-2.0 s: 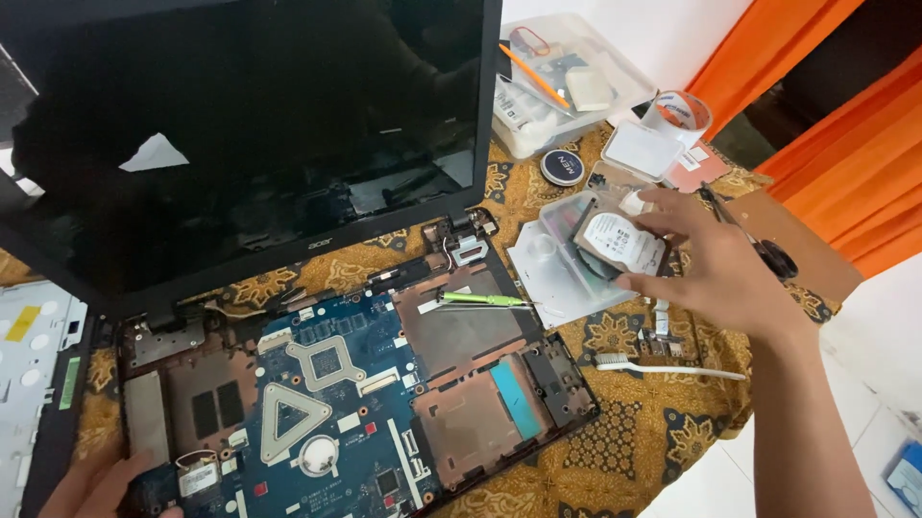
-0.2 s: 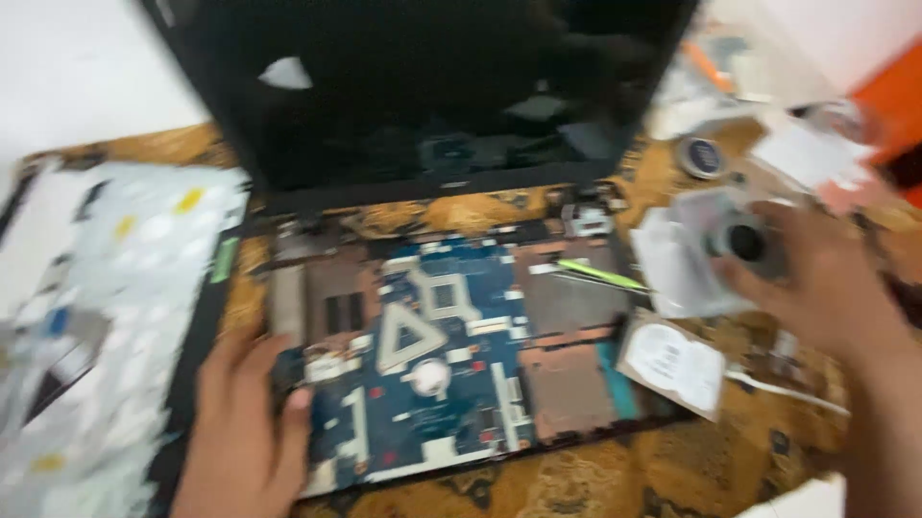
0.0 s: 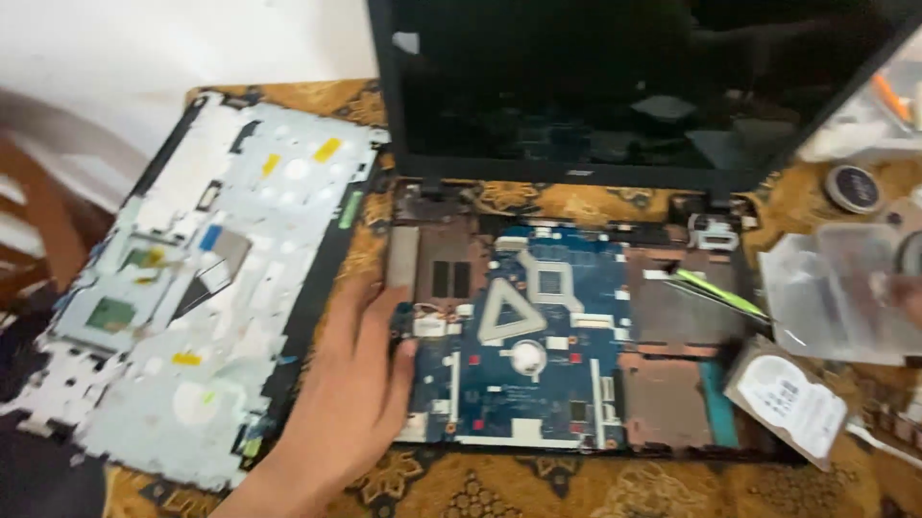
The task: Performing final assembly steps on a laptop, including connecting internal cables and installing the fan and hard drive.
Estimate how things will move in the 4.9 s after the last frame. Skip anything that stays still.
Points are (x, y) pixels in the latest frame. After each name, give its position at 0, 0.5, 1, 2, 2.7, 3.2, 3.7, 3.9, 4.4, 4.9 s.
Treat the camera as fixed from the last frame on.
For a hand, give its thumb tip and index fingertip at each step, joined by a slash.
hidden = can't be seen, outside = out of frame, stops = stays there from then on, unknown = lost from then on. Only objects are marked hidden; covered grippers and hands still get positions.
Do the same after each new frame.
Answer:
silver laptop cooling fan: (785, 305) (446, 353) (376, 312) (391, 288) (421, 305) (465, 260) (457, 266) (456, 264) (613, 240) (537, 261)
left hand: (411, 339)/(408, 289) (414, 375)/(417, 302) (356, 323)/(358, 318) (358, 303)/(360, 258) (380, 322)/(375, 266) (364, 328)/(388, 281) (378, 332)/(404, 287) (378, 333)/(406, 288) (395, 331)/(414, 289) (385, 334)/(410, 285)

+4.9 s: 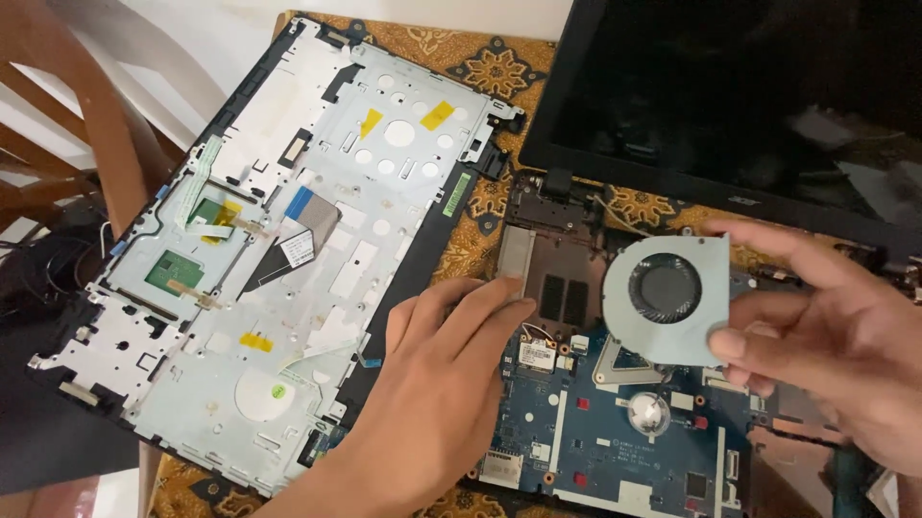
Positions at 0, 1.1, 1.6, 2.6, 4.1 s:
silver laptop cooling fan: (667, 295) (605, 308) (565, 365) (577, 282) (569, 284)
left hand: (492, 359)/(532, 308) (548, 383)/(535, 300) (502, 343)/(533, 291) (501, 349)/(526, 307) (485, 358)/(523, 311)
right hand: (716, 339)/(709, 220) (662, 339)/(620, 333) (677, 424)/(633, 359) (617, 291)/(600, 250) (588, 339)/(590, 242)

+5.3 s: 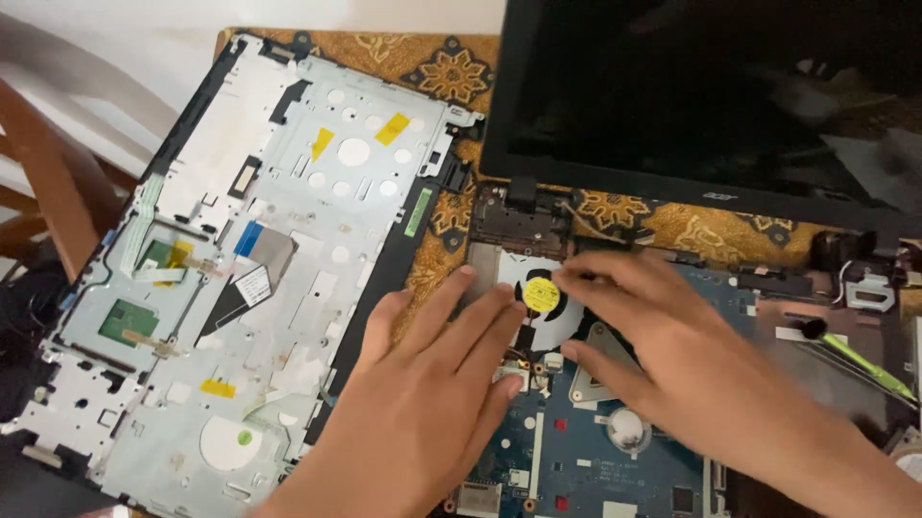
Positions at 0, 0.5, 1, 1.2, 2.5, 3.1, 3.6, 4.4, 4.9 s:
left hand: (519, 384)/(524, 310) (537, 352)/(534, 291) (543, 350)/(537, 291) (544, 360)/(544, 296) (486, 349)/(523, 337) (499, 362)/(517, 341) (521, 383)/(530, 373) (517, 385)/(535, 374) (522, 377)/(528, 372)
right hand: (570, 356)/(557, 275) (572, 375)/(553, 286) (609, 411)/(570, 318) (573, 481)/(559, 335) (548, 409)/(535, 379) (558, 401)/(554, 373) (557, 396)/(571, 401) (544, 447)/(545, 400) (545, 440)/(547, 390)

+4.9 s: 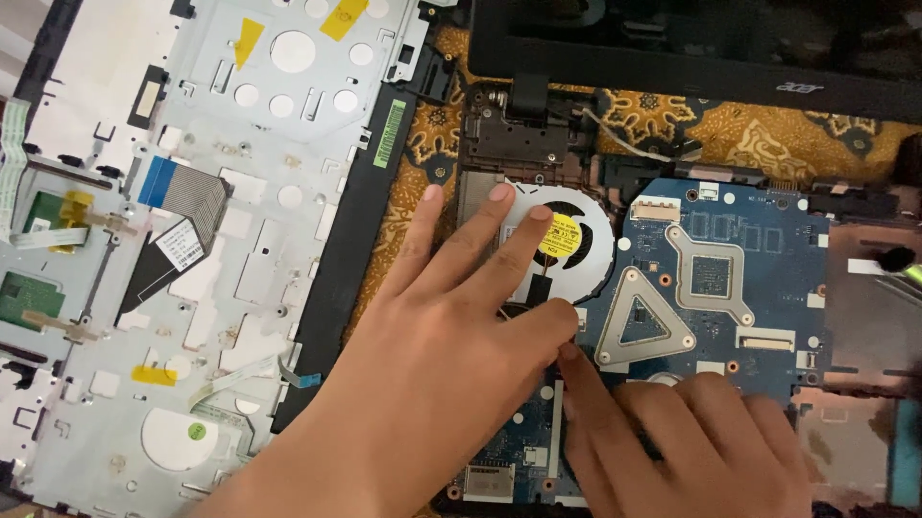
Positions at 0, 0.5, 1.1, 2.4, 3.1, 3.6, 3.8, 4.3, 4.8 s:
left hand: (538, 343)/(545, 336) (554, 348)/(555, 342) (565, 336)/(553, 346) (537, 356)/(553, 371) (524, 364)/(576, 357) (559, 336)/(559, 352) (562, 335)/(555, 356) (600, 405)/(610, 360) (605, 444)/(582, 343)
right hand: (564, 409)/(565, 352) (599, 418)/(600, 366) (582, 415)/(578, 376) (553, 437)/(550, 369) (569, 436)/(553, 385) unknown

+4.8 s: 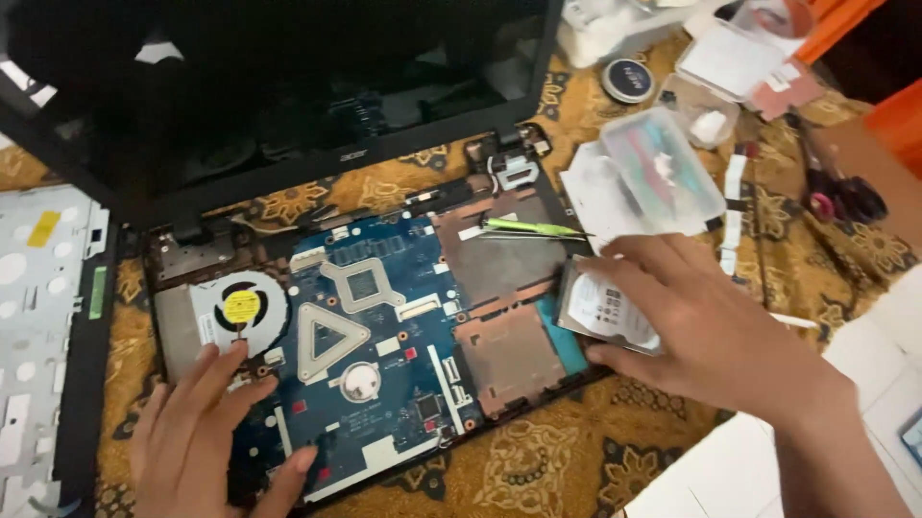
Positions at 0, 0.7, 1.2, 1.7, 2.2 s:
2.5-inch hard drive with white label: (612, 305) (534, 347) (549, 333) stops
green screwdriver with black cap: (527, 227) (527, 227) (527, 227) (533, 249) (571, 263)
left hand: (312, 438)/(274, 374) (317, 432)/(272, 371) (283, 421)/(267, 372) (275, 431)/(261, 374) (241, 436)/(224, 390)
right hand: (595, 359)/(580, 270) (554, 385)/(496, 317) (557, 227)/(537, 204) (553, 233)/(526, 223) (578, 251)/(562, 234)

